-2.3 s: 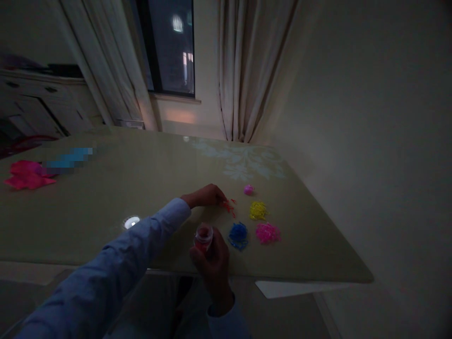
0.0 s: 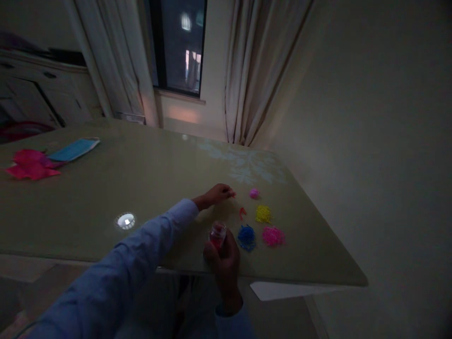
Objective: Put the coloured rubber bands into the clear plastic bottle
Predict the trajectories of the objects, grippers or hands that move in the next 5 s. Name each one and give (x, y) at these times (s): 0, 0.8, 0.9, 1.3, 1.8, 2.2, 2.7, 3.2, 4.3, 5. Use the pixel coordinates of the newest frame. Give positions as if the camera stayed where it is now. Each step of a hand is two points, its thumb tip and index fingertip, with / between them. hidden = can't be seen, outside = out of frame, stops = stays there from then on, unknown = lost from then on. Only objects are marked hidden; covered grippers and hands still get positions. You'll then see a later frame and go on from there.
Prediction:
clear plastic bottle: (218, 236) (206, 224) (206, 224) (204, 224) (204, 225) (207, 223) (202, 221) (188, 217) (193, 221) (192, 221)
bunch of red rubber bands: (233, 195) (203, 204) (201, 205) (202, 213) hidden hidden hidden hidden hidden hidden
left hand: (236, 194)/(229, 200) (205, 201)/(208, 209) (203, 202)/(204, 209) (201, 204)/(200, 209) (202, 207)/(204, 209) (202, 205)/(207, 209) (194, 240)/(197, 213) (187, 231)/(187, 216) (190, 234)/(189, 219) (190, 233)/(189, 220)
right hand: (207, 242)/(214, 227) (197, 225)/(206, 212) (196, 225)/(205, 213) (194, 224)/(202, 213) (195, 225)/(202, 212) (197, 224)/(205, 212) (195, 224)/(205, 208) (230, 211)/(234, 200) (244, 212)/(246, 214) (241, 207)/(247, 214)

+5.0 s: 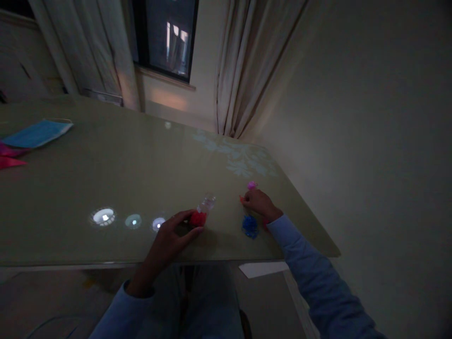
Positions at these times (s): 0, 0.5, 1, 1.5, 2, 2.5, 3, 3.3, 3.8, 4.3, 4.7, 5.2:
bunch of red rubber bands: (242, 201) (242, 199) (241, 199) (242, 198) (232, 197) (220, 205) (213, 207) (213, 210) (206, 214) hidden hidden hidden
right hand: (242, 199)/(246, 205) (243, 198)/(242, 199) (242, 200)/(243, 197) (241, 199)/(241, 200) (230, 199)/(232, 200) (219, 209)/(219, 208) (217, 208)/(212, 206) (219, 208)/(213, 209) (220, 210)/(209, 213) (218, 208)/(211, 211) (218, 210)/(214, 212) (218, 209)/(214, 209)

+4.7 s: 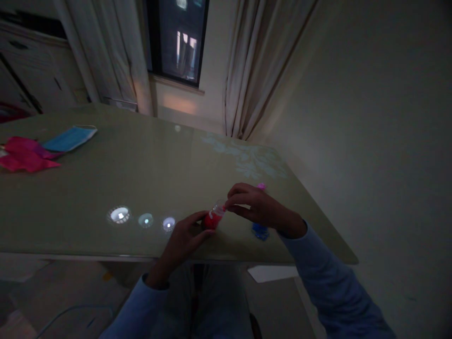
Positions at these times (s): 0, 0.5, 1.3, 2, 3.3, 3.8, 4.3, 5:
clear plastic bottle: (214, 218) (214, 219) (209, 213) (246, 240) (288, 241) (277, 239) (239, 225) (229, 223)
bunch of blue rubber bands: hidden hidden hidden hidden (260, 223) (255, 212) (230, 201) (229, 209)
left hand: (214, 230)/(210, 213) (214, 230)/(211, 214) (211, 228)/(214, 213) (215, 215)/(213, 210) (260, 221)/(260, 222) (254, 209)/(250, 213) (231, 199)/(224, 207) (225, 207)/(224, 213)
right hand: (229, 210)/(225, 212) (229, 209)/(225, 209) (212, 230)/(215, 204) (245, 241)/(245, 224) (283, 241)/(284, 229) (270, 240)/(273, 230) (232, 229)/(235, 218) (221, 228)/(225, 217)

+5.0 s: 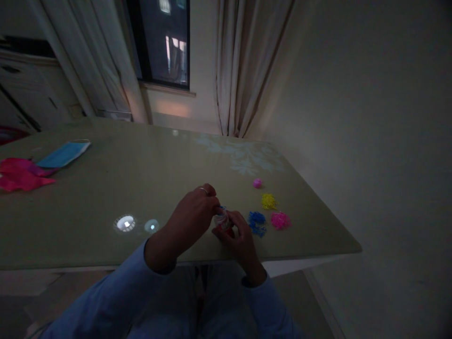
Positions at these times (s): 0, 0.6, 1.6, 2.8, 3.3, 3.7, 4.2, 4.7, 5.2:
clear plastic bottle: (222, 222) (225, 226) (222, 227) (222, 227) (224, 228) (225, 229) (228, 221) (215, 221) (206, 218)
bunch of blue rubber bands: (221, 208) (227, 213) (225, 212) (225, 212) (226, 217) (225, 221) (229, 219) (216, 217) (206, 217)
left hand: (216, 207)/(217, 213) (226, 214)/(225, 217) (226, 214)/(224, 217) (220, 202)/(224, 209) (223, 205)/(228, 212) (223, 206)/(232, 213) (226, 235)/(222, 203) (220, 233)/(217, 211) (214, 228)/(208, 217)
right hand: (215, 228)/(219, 217) (218, 230)/(222, 223) (218, 230)/(218, 224) (218, 231)/(220, 227) (219, 231)/(221, 226) (219, 230)/(220, 224) (223, 229)/(224, 214) (218, 240)/(225, 206) (259, 226)/(261, 218)

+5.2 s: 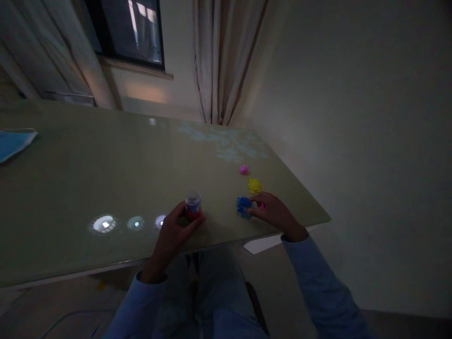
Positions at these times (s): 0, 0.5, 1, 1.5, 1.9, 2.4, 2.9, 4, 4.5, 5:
clear plastic bottle: (194, 207) (194, 207) (195, 207) (195, 208) (196, 208) (198, 209) (200, 210) (211, 210) stops
bunch of blue rubber bands: (194, 206) (194, 207) (195, 207) (195, 207) (196, 208) (198, 208) (200, 210) (210, 210) stops
bunch of blue rubber bands: (244, 205) (244, 205) (245, 204) (243, 202) (241, 200) (238, 200) (238, 195) (220, 192) (215, 200) (215, 201)
left hand: (203, 216)/(196, 207) (204, 220)/(196, 209) (204, 219)/(197, 209) (203, 219)/(196, 207) (203, 218)/(196, 208) (203, 218)/(197, 209) (204, 219)/(200, 206) (208, 220)/(208, 204) stops
right hand: (246, 210)/(248, 202) (248, 218)/(252, 217) (244, 212)/(244, 210) (239, 212)/(237, 201) (239, 208)/(239, 207) (238, 202)/(237, 203) (239, 194)/(238, 194) (218, 196)/(220, 198) (215, 201)/(215, 200) (222, 199)/(216, 203)

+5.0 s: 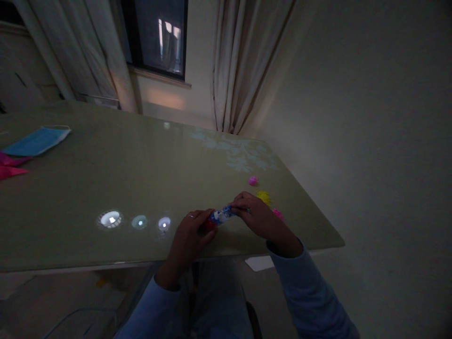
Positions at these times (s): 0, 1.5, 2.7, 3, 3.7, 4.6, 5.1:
clear plastic bottle: (216, 218) (214, 218) (275, 228) (279, 229) (280, 234) (278, 233) (276, 233)
bunch of blue rubber bands: (215, 218) (214, 219) (276, 226) (279, 227) (280, 232) (279, 230) (277, 230)
bunch of blue rubber bands: (227, 212) (216, 214) (278, 221) (281, 223) (282, 227) (280, 226) (277, 225)
left hand: (212, 227)/(215, 211) (217, 231)/(214, 213) (242, 220)/(245, 207) (239, 216)/(243, 208) (238, 213)/(242, 204) (238, 211)/(245, 212) (239, 207)/(241, 209)
right hand: (232, 209)/(226, 213) (233, 216)/(226, 203) (282, 226)/(277, 216) (287, 226)/(277, 217) (288, 229)/(277, 221) (285, 229)/(275, 223) (282, 228)/(272, 223)

